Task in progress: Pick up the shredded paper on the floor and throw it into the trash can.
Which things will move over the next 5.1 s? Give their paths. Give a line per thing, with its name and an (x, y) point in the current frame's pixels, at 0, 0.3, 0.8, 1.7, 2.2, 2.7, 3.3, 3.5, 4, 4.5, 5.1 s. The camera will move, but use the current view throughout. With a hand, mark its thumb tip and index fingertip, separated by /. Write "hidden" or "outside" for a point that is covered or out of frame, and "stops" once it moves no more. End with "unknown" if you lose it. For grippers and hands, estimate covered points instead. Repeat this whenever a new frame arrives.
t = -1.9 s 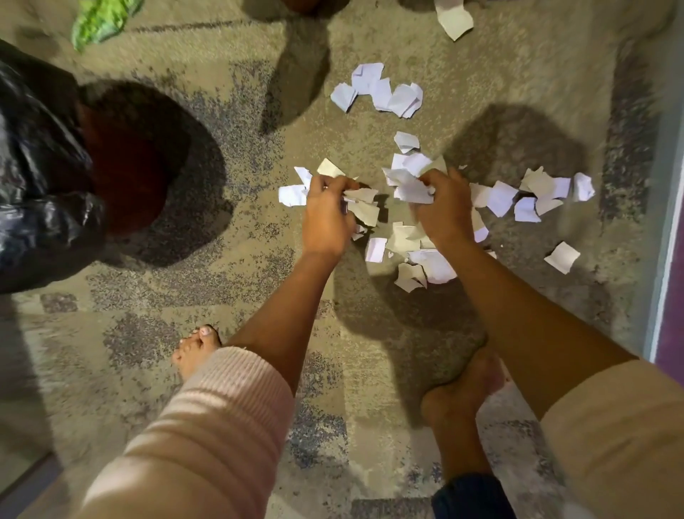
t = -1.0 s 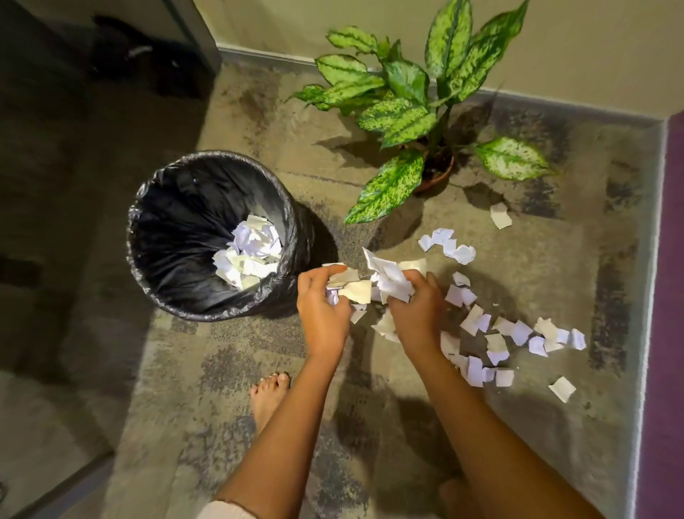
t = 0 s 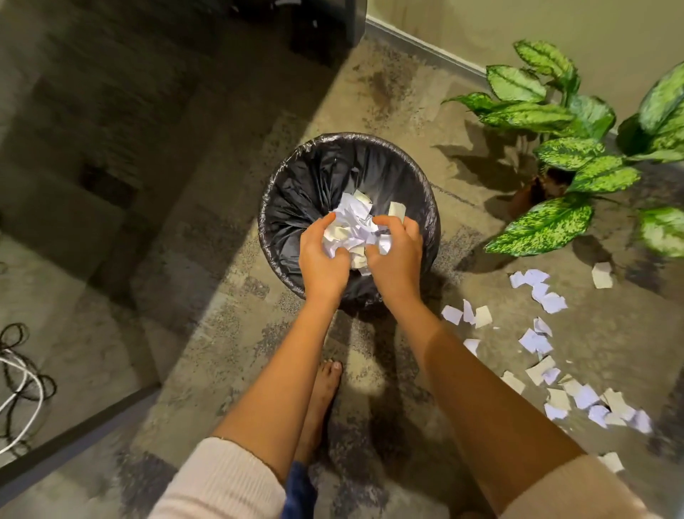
handful of white and cream paper scraps: (566, 391) (566, 391) (566, 391) (566, 391) (521, 411) (518, 396) (531, 373) (530, 373) (527, 378) (511, 385) (495, 347)
left hand: (342, 249)/(335, 217) (345, 259)/(347, 225) (404, 280)/(416, 254) (529, 414)/(529, 390) (502, 437)/(503, 375) (527, 410)/(540, 378) (523, 386)/(541, 340) (527, 382)/(557, 349) (528, 402)/(547, 367) (513, 387)/(518, 374) (482, 357)/(486, 350)
right hand: (373, 245)/(373, 223) (389, 260)/(376, 223) (450, 284)/(442, 250) (548, 426)/(558, 407) (531, 447)/(568, 430) (522, 412)/(554, 399) (609, 430)/(653, 419) (589, 420)/(627, 401) (536, 398)/(555, 373) (539, 407)/(541, 391) (531, 368)/(537, 348)

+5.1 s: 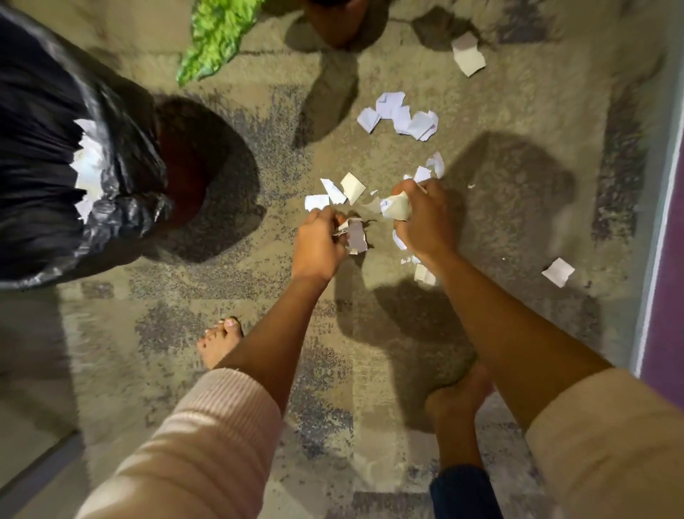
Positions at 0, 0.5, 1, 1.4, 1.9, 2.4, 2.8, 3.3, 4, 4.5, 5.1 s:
handful of white and cream paper scraps: (376, 216) (264, 184) (113, 145) (108, 161) (106, 171) (106, 171) (106, 171) hidden hidden hidden hidden
bunch of mostly white paper scraps: (399, 116) (399, 116) (399, 116) (399, 116) (399, 116) (399, 116) (399, 116) (399, 116) (410, 233) (394, 225) (373, 206)
left hand: (337, 237)/(337, 226) (199, 194)/(191, 185) outside outside (39, 192)/(8, 170) (236, 202)/(227, 171) (391, 261)/(383, 237) (437, 300)/(429, 249) (424, 270)/(434, 246) (391, 246)/(384, 214) (364, 235)/(322, 183)
right hand: (397, 219)/(393, 192) (255, 200)/(244, 160) (29, 136)/outside (25, 169)/outside (58, 170)/(20, 93) (263, 194)/(262, 137) (412, 258)/(422, 221) (523, 287)/(539, 263) (534, 282)/(541, 260) (431, 254)/(448, 228) (441, 193)/(465, 161)

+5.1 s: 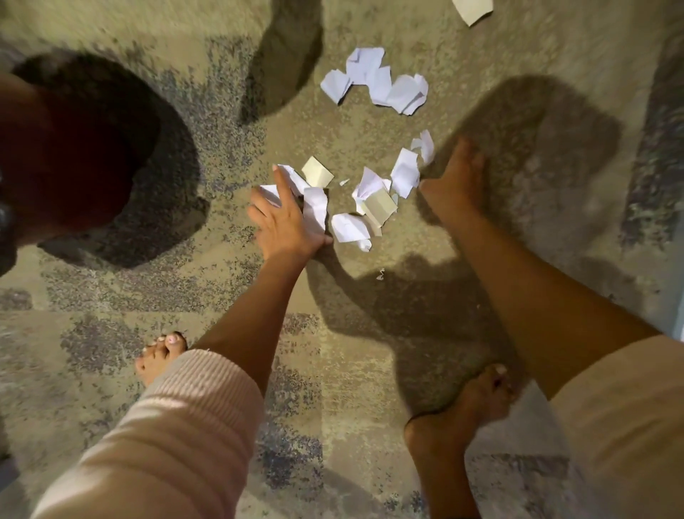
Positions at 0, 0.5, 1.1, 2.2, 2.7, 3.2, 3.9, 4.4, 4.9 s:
bunch of mostly white paper scraps: (347, 198) (359, 152) (369, 142) (365, 182) (354, 220) (359, 239) (353, 218) (205, 180) outside
left hand: (330, 236)/(273, 170) (353, 165)/(312, 61) (353, 148)/(344, 61) (321, 184)/(296, 141) (349, 278)/(341, 197) (321, 259)/(337, 233) (261, 253)/(270, 247) outside outside
right hand: (426, 184)/(459, 142) (462, 71)/(469, 39) (403, 71)/(397, 42) (380, 127)/(383, 101) (341, 272)/(346, 211) (380, 278)/(358, 256) (365, 244)/(366, 233) (101, 214)/(103, 186) outside

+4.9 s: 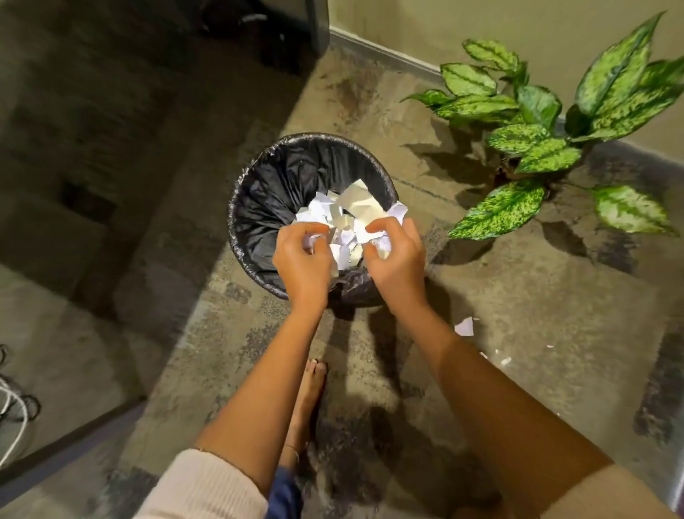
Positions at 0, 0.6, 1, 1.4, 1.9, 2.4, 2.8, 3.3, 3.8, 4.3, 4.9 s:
bunch of mostly white paper scraps: (356, 223) (323, 231) stops
small bunch of white paper scraps: (465, 327) (465, 327) (465, 327) (465, 327) (465, 327) (495, 377) (494, 370) (488, 368) (472, 370) (471, 356) (467, 349)
left hand: (317, 239)/(325, 229) (307, 259)/(321, 240) (367, 275)/(383, 263) (434, 315)/(447, 307) (472, 368)/(474, 341) (458, 373)/(476, 321) (466, 371)/(480, 328) (459, 361)/(469, 340) (456, 365)/(460, 360) (449, 347)/(453, 347) (449, 348)/(456, 348)
right hand: (369, 244)/(368, 232) (360, 245)/(350, 227) (420, 266)/(414, 245) (482, 341)/(482, 320) (496, 401)/(508, 380) (479, 404)/(506, 376) (486, 375)/(515, 348) (466, 378)/(491, 353) (478, 372)/(477, 362) (490, 362)/(491, 356) (485, 348)/(490, 353)

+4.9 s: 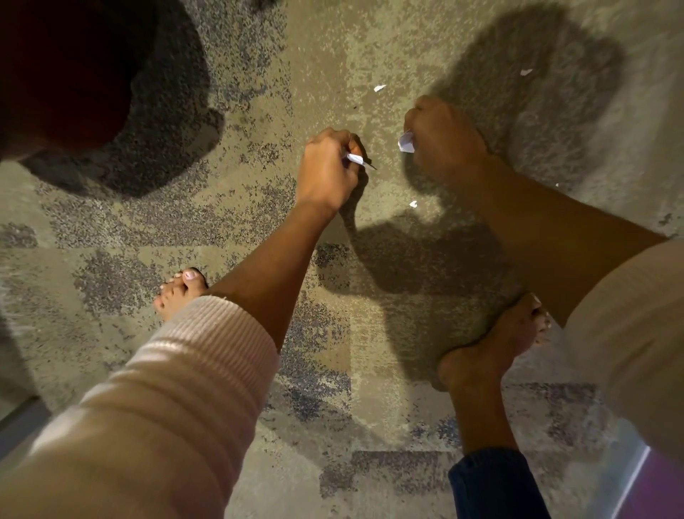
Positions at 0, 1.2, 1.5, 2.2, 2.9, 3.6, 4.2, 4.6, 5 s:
small bunch of white paper scraps: (379, 152) outside outside outside stops
tiny white paper bits: (379, 88) (379, 88) (379, 88) (379, 88) (379, 88) (379, 88) (417, 197) (423, 188) (428, 136)
left hand: (346, 164)/(357, 158) outside outside outside (333, 147)/(343, 133) (414, 212)/(410, 196) (411, 198)/(412, 184) (422, 187)/(417, 178) (430, 130)/(418, 117)
right hand: (405, 134)/(416, 140) outside unknown

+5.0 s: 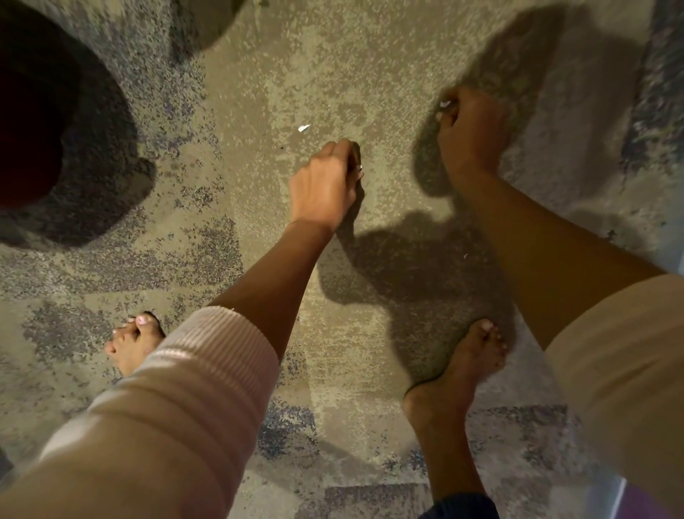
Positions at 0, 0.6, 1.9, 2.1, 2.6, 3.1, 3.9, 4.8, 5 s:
tiny white paper bits: (360, 169) (360, 171) (330, 137) (312, 133) (101, 107) outside hidden hidden hidden
left hand: (355, 166)/(343, 154) (355, 165)/(350, 161) (301, 122)/(290, 116) (263, 127)/(262, 129) outside outside outside (453, 269)/(454, 259) (471, 267)/(465, 250)
right hand: (449, 106)/(449, 96) (446, 105)/(452, 100) (340, 146)/(337, 146) (322, 139)/(315, 140) outside outside outside (502, 249)/(497, 240) (509, 226)/(503, 216)

